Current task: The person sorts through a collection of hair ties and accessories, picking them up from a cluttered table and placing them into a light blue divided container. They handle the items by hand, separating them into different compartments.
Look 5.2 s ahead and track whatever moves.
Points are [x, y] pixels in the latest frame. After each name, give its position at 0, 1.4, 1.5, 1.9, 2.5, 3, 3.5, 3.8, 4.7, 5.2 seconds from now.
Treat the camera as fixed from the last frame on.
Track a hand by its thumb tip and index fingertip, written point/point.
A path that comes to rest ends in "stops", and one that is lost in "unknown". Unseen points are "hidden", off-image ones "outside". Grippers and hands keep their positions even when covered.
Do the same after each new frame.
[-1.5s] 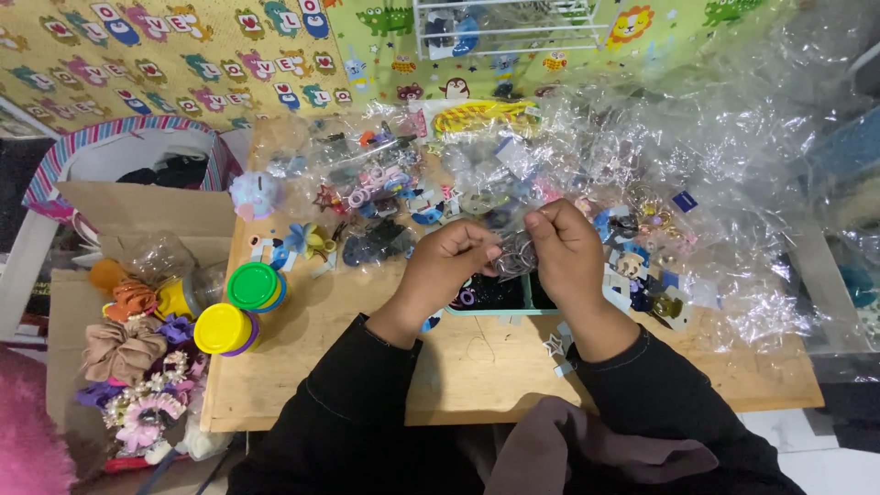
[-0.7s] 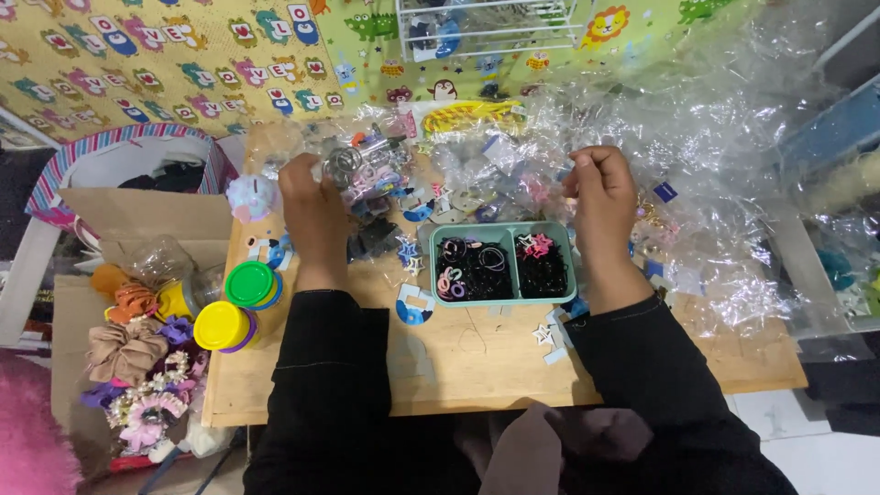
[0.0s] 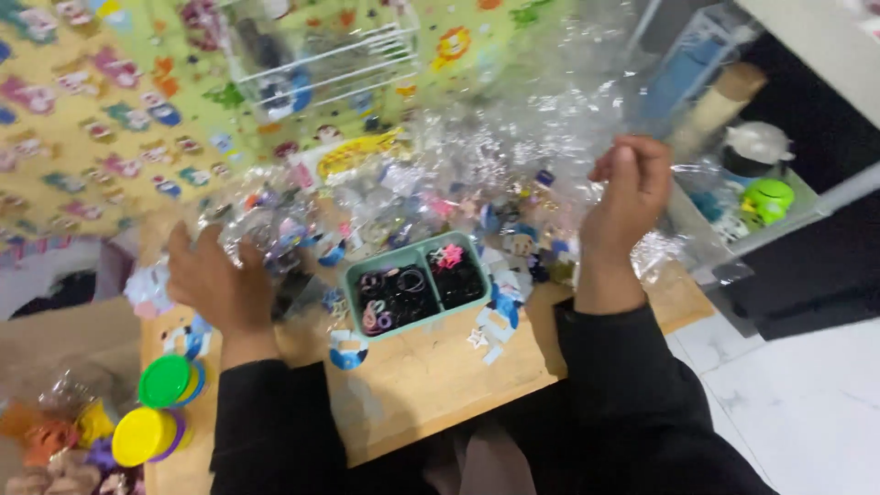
small clear plastic bag: hidden [622, 202] [623, 198] [616, 201] [444, 221] [416, 255] [335, 228] [351, 230] [363, 253] [364, 246]
left hand: [243, 242]/[216, 231] [253, 238]/[252, 217] [254, 237]/[255, 217] [260, 231]/[262, 218] [392, 295]/[362, 227] [375, 259]/[375, 258] [292, 235]/[295, 232] [310, 240]/[311, 236] [332, 244]/[340, 236] [346, 259]/[330, 215]
right hand: [624, 147]/[621, 143] [635, 223]/[652, 178] [638, 223]/[644, 182] [646, 207]/[638, 184] [467, 216]/[463, 197] [463, 240]/[456, 235] [512, 237]/[517, 199] [432, 230]/[431, 190] [380, 240]/[372, 192] [395, 216]/[390, 213]

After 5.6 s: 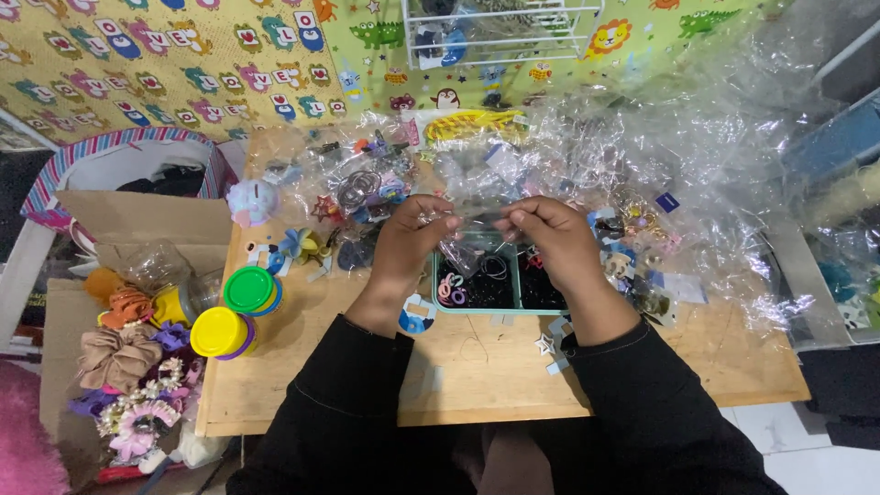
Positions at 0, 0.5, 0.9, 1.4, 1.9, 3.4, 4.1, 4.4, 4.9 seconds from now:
small clear plastic bag: [477, 231] [477, 230] [482, 221] [482, 219] [479, 211] [468, 219] [486, 221] stops
left hand: [445, 215]/[441, 203] [439, 215]/[450, 201] [442, 212]/[445, 206] [431, 209]/[429, 189] [421, 202]/[407, 167] [447, 217]/[439, 168] [459, 242]/[483, 210] [459, 245]/[479, 214] [461, 241]/[482, 223]
right hand: [515, 213]/[503, 209] [522, 207]/[513, 204] [529, 204]/[519, 201] [532, 201]/[525, 199] [532, 204]/[528, 204] [489, 241]/[487, 239] [500, 234]/[503, 216] [490, 242]/[498, 231] [494, 245]/[495, 241]

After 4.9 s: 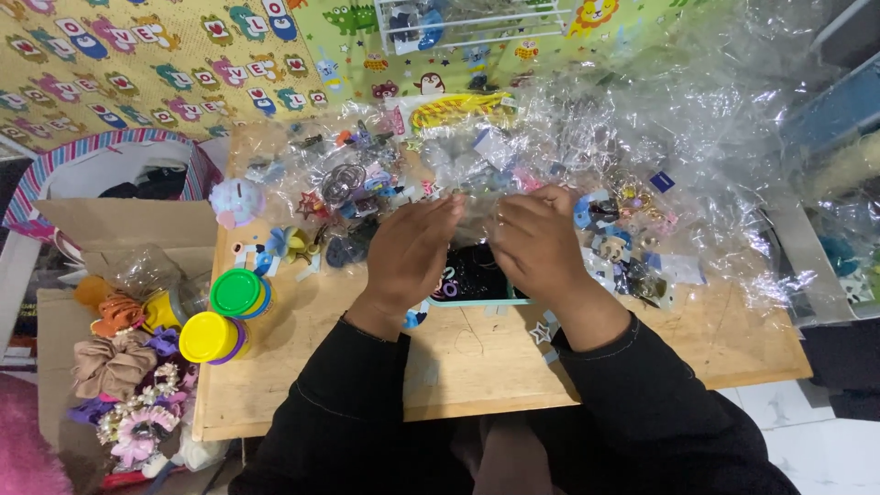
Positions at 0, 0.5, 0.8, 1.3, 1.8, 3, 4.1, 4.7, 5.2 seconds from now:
small clear plastic bag: [476, 214] [464, 214] [466, 207] [453, 217] [406, 191] [424, 196] [420, 202] [457, 214] [457, 212]
left hand: [447, 232]/[467, 213] [446, 228]/[453, 180] [442, 227]/[449, 181] [456, 223]/[448, 188] [439, 205]/[407, 176] [444, 210]/[416, 178] [447, 208]/[412, 175] [473, 225]/[471, 201] [466, 240]/[457, 195]
right hand: [481, 235]/[482, 231] [458, 244]/[449, 240] [460, 258]/[446, 235] [474, 267]/[452, 248] [472, 286]/[437, 257] [475, 268]/[465, 262] [489, 229]/[488, 228] [481, 192]/[485, 196] [524, 197]/[488, 200]

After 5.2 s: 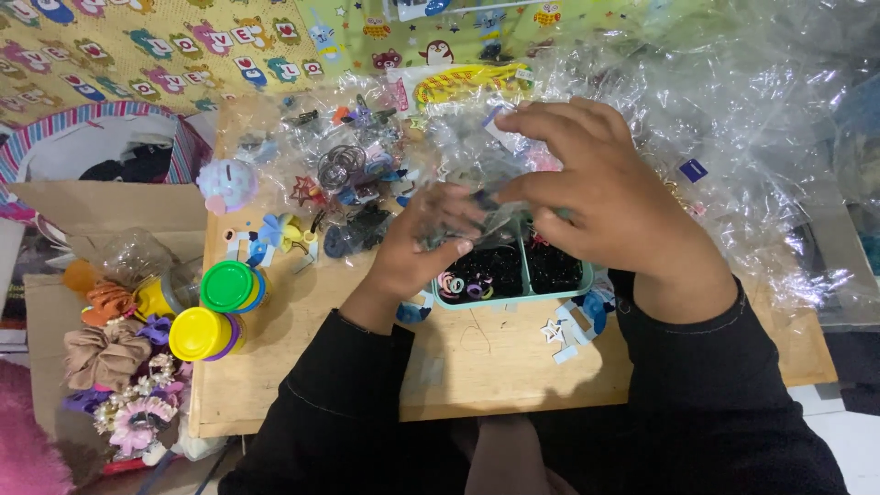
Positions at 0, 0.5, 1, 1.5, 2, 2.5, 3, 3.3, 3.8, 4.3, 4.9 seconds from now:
small clear plastic bag: [465, 209] [455, 190] [436, 181] [429, 183] [432, 182] [461, 194] [475, 207] [466, 198] [451, 188] stops
left hand: [474, 241]/[465, 190] [466, 230]/[463, 201] [427, 201]/[408, 161] [422, 199]/[402, 162] [429, 200]/[406, 161] [453, 217]/[435, 175] [475, 229]/[473, 193] [470, 227]/[460, 219] [454, 214]/[438, 173] stops
right hand: [543, 198]/[502, 200] [529, 180]/[520, 144] [493, 262]/[488, 258] [504, 236]/[506, 232] [507, 238]/[498, 238] [524, 194]/[512, 193] [517, 171]/[513, 165] [535, 160]/[538, 150] [542, 240]/[552, 244] [542, 240]/[554, 239] [556, 229]/[561, 234]

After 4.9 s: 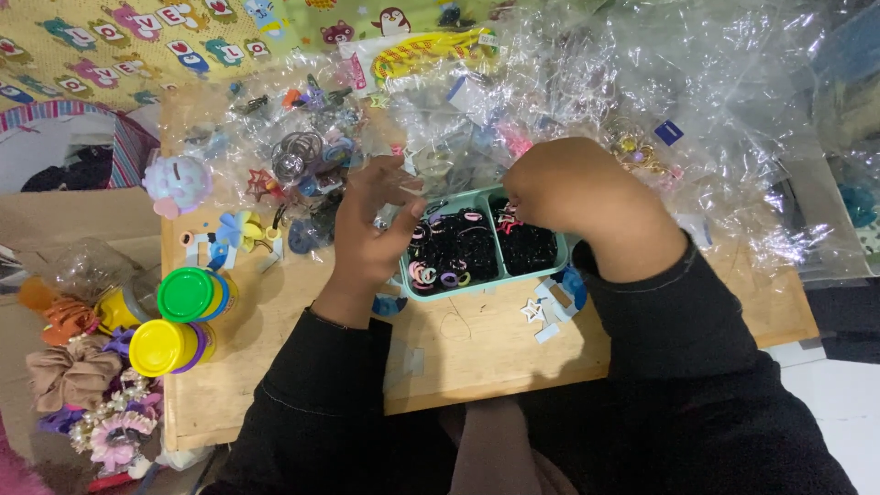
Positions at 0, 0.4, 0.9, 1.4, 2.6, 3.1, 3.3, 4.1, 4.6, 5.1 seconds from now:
small clear plastic bag: [413, 175] [411, 175] [423, 178] [425, 182] [435, 181] [437, 180] [439, 179] [444, 199] [411, 170] [394, 173]
left hand: [419, 201]/[395, 158] [416, 200]/[392, 155] [429, 207]/[409, 168] [432, 211]/[417, 172] [431, 207]/[413, 165] [431, 207]/[416, 166] [435, 209]/[417, 165] [453, 224]/[435, 179] [408, 195]/[386, 160] [394, 189]/[369, 157]
right hand: [530, 207]/[536, 211] [533, 203]/[536, 208] [518, 131]/[514, 126] [504, 131]/[502, 116] [528, 217]/[556, 210] [534, 219]/[523, 207] [537, 200]/[527, 200] [463, 156]/[467, 165] [516, 171]/[504, 185] [479, 239]/[487, 250]

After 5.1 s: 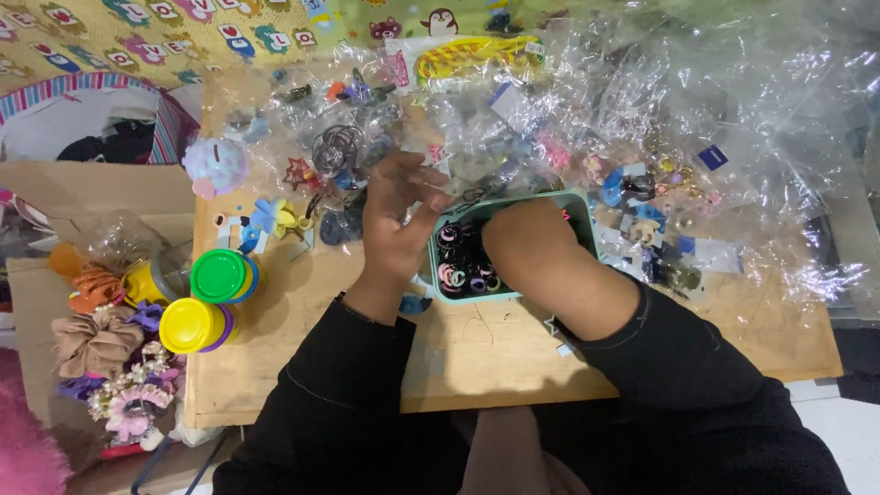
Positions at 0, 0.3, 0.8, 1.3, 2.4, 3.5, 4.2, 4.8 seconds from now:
left hand: [441, 192]/[419, 158] [441, 191]/[414, 156] [438, 193]/[412, 157] [436, 191]/[411, 155] [448, 192]/[423, 153] [461, 207]/[450, 196] [449, 202]/[427, 163] [454, 202]/[429, 163]
right hand: [512, 247]/[519, 259] [499, 240]/[495, 228] [495, 243]/[498, 235] [491, 249]/[486, 240] [504, 237]/[497, 240] [577, 152]/[567, 164] [512, 237]/[509, 236] [516, 226]/[507, 228]

